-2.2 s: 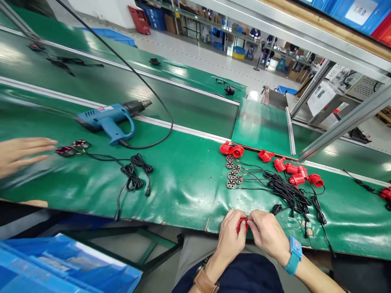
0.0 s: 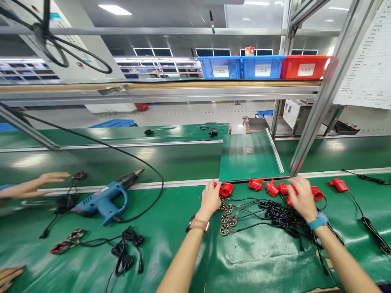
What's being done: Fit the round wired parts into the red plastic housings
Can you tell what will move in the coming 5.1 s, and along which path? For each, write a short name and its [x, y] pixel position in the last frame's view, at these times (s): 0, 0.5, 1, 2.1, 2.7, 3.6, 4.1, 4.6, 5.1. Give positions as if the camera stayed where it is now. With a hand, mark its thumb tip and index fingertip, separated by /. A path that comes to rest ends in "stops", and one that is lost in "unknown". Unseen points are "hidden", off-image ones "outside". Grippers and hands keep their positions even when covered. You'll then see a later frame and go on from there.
red plastic housing: [216, 186] [194, 234] [218, 261] [241, 292] [241, 289] [240, 291] [243, 292] [245, 285] [243, 279]
round metal part with black cable: [222, 208] [220, 209] [292, 171] outside [242, 287] [241, 288] hidden hidden hidden
left hand: [216, 195]/[220, 183] [202, 232]/[196, 227] [217, 267]/[220, 248] outside/[251, 276] outside/[249, 262] outside/[250, 270] outside/[253, 281] [249, 278]/[252, 283] [244, 274]/[249, 277]
right hand: [289, 187]/[288, 181] [215, 210]/[220, 205] [302, 172]/[288, 166] outside outside/[236, 286] outside [252, 279]/[244, 283] [256, 274]/[253, 281] [250, 270]/[252, 282]

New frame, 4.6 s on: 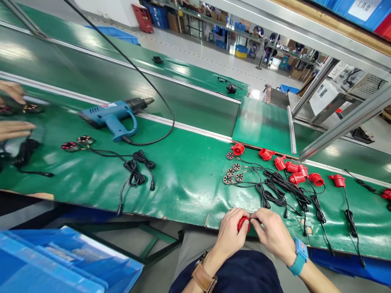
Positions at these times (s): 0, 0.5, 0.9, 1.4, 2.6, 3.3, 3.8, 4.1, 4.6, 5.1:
red plastic housing: [243, 224] [242, 220] [239, 226] [236, 226] [237, 226] [244, 224] outside [348, 180] [341, 181] [341, 181]
red plastic housing: [238, 150] [238, 150] [238, 150] [238, 150] [238, 150] [238, 150] [238, 150] [238, 150] [238, 150] [242, 157]
left hand: [247, 220]/[248, 224] [243, 217]/[246, 220] [243, 233]/[246, 221] [244, 234]/[247, 218] [241, 231]/[245, 218] [246, 234]/[241, 205] unknown
right hand: [254, 220]/[251, 223] [250, 216]/[249, 224] [244, 227]/[244, 230] [240, 221]/[242, 223] [239, 223]/[243, 224] [236, 240]/[241, 214] outside/[386, 170] [330, 172]/[331, 174] [260, 155]/[255, 147] [243, 154]/[238, 149]

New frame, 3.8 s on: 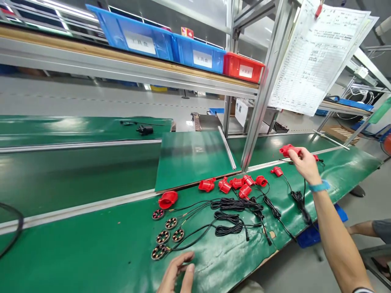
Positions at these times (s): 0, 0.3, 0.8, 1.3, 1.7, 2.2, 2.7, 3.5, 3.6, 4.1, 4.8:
red plastic housing: [288, 151] [278, 171] [275, 174] stops
red plastic housing: [168, 199] [168, 199] [168, 199] [172, 209] outside outside outside outside outside outside outside
round metal part with black cable: [159, 252] [159, 252] [159, 252] [159, 252] [156, 245] [153, 234] outside outside outside outside outside
right hand: [289, 153]/[289, 153] [267, 169]/[269, 170] [197, 193]/[187, 187] [172, 205]/[163, 202] [140, 274]/[139, 265] [152, 232]/[155, 222] outside outside outside outside outside

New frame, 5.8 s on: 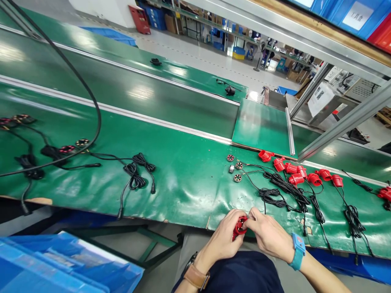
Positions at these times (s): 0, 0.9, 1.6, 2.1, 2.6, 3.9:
red plastic housing: [239, 227] [241, 225] [244, 222] [239, 221] [240, 228] [314, 172]
left hand: [239, 234]/[248, 223] [247, 232]/[250, 220] [246, 219]/[249, 223] [245, 219]/[247, 219] [244, 231]/[246, 223] unknown
right hand: [256, 229]/[246, 232] [251, 221]/[244, 221] [254, 217]/[256, 225] [248, 217]/[246, 220] [242, 223]/[244, 225] [312, 163]/[313, 161]

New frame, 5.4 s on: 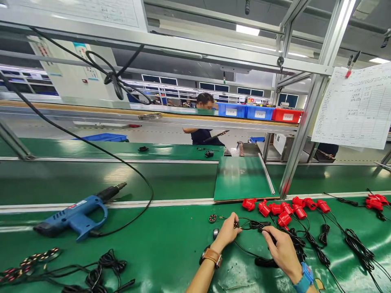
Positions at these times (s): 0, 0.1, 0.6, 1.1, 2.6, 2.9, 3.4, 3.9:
red plastic housing: [249, 204] [249, 204] [248, 204] [227, 238] outside outside outside outside
round metal part with black cable: [236, 225] [235, 219] [236, 280] hidden outside outside outside outside
left hand: [238, 229]/[238, 221] [237, 224]/[236, 218] [239, 280]/[237, 276] unknown
right hand: [264, 231]/[260, 231] [268, 233]/[264, 233] [250, 209]/[252, 199] [224, 242]/[227, 233] outside outside outside outside

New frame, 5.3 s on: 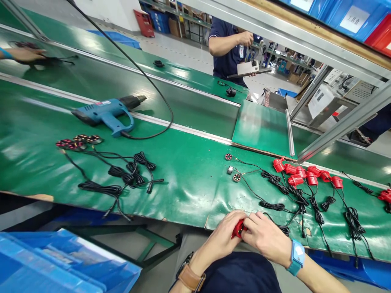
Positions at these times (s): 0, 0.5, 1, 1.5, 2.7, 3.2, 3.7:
red plastic housing: [238, 229] [242, 226] [243, 225] [242, 223] [246, 227] [390, 184] [356, 189]
left hand: [238, 236]/[251, 220] [247, 226]/[250, 223] [243, 222]/[247, 225] [243, 221]/[246, 224] [250, 235]/[245, 211] unknown
right hand: [245, 234]/[246, 237] [251, 222]/[247, 226] [253, 222]/[252, 231] [252, 219]/[252, 229] [241, 241]/[247, 221] [387, 182]/[388, 188] [335, 174]/[337, 172]

